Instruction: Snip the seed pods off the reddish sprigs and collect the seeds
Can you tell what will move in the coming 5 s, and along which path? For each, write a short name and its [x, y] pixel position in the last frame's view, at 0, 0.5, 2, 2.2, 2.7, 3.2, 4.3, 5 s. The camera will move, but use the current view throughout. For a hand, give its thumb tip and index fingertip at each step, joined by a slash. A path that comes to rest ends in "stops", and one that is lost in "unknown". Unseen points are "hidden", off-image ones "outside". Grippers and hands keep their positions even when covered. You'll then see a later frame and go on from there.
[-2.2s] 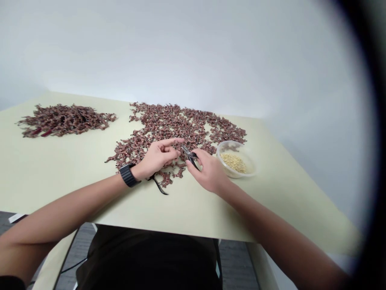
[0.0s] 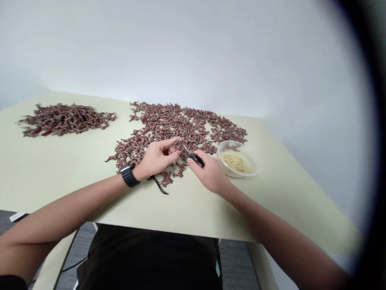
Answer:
left hand: [180, 153]/[184, 142] [178, 153]/[185, 145] [183, 151]/[182, 155] [186, 154]/[182, 163] [183, 154]/[176, 159] [182, 151]/[176, 160] [185, 155]/[177, 162] [181, 151]/[172, 159]

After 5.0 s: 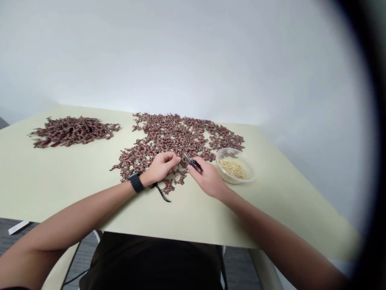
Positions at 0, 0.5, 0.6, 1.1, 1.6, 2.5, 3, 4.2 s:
right hand: [190, 167]/[192, 169] [190, 168]/[191, 163] [190, 168]/[190, 162] [191, 168]/[190, 162] [190, 168]/[190, 162] [192, 167]/[192, 162] [191, 163]/[189, 172] [192, 167]/[192, 160]

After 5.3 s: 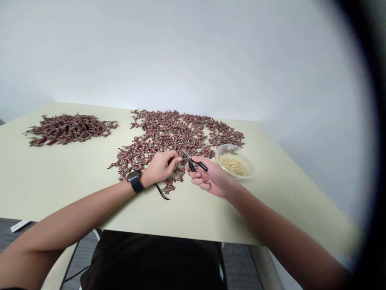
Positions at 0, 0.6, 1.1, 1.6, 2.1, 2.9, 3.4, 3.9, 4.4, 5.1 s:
right hand: [192, 159]/[189, 170] [188, 165]/[190, 160] [187, 164]/[190, 167] [186, 164]/[188, 167] [189, 165]/[191, 161] [191, 159]/[189, 170] [188, 164]/[191, 163] [190, 164]/[190, 158] [185, 164]/[187, 169] [192, 157]/[188, 167]

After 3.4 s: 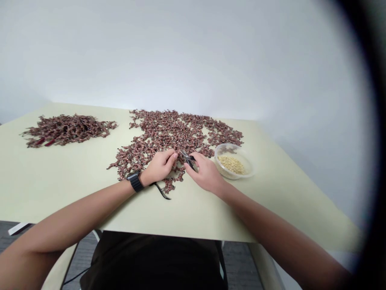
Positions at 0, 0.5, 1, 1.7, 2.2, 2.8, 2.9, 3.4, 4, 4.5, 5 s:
right hand: [188, 164]/[190, 162] [189, 164]/[189, 158] [185, 164]/[187, 168] [191, 156]/[187, 167] [188, 163]/[189, 160] [187, 164]/[190, 166] [186, 163]/[188, 168] [192, 158]/[190, 166] [189, 165]/[189, 160] [190, 164]/[192, 161] [186, 161]/[188, 169]

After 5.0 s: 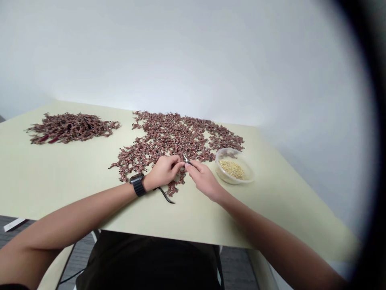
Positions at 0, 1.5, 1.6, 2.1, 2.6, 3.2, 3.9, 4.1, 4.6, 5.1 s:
left hand: [184, 163]/[179, 170] [182, 160]/[176, 169] [183, 160]/[175, 169] [182, 162]/[176, 168] [181, 162]/[175, 167] [180, 161]/[173, 166] [179, 162]/[173, 167] [179, 162]/[173, 167] [176, 161]/[172, 167] [173, 160]/[171, 165]
right hand: [187, 164]/[189, 172] [188, 167]/[190, 169] [188, 166]/[189, 170] [188, 164]/[187, 171] [190, 163]/[190, 168] [191, 166]/[192, 159] [191, 166]/[192, 160] [191, 167]/[192, 161] [190, 168]/[192, 167] [189, 166]/[188, 172]

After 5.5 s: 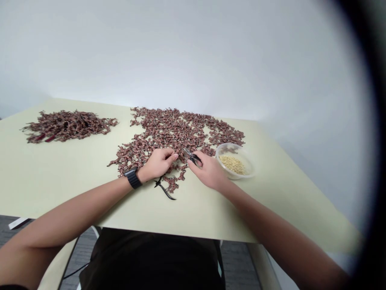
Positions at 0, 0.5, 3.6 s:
small black-handled cutting pliers: [192, 156] [187, 158] [189, 169]
right hand: [190, 162]/[193, 163] [188, 162]/[188, 168] [194, 163]/[194, 161]

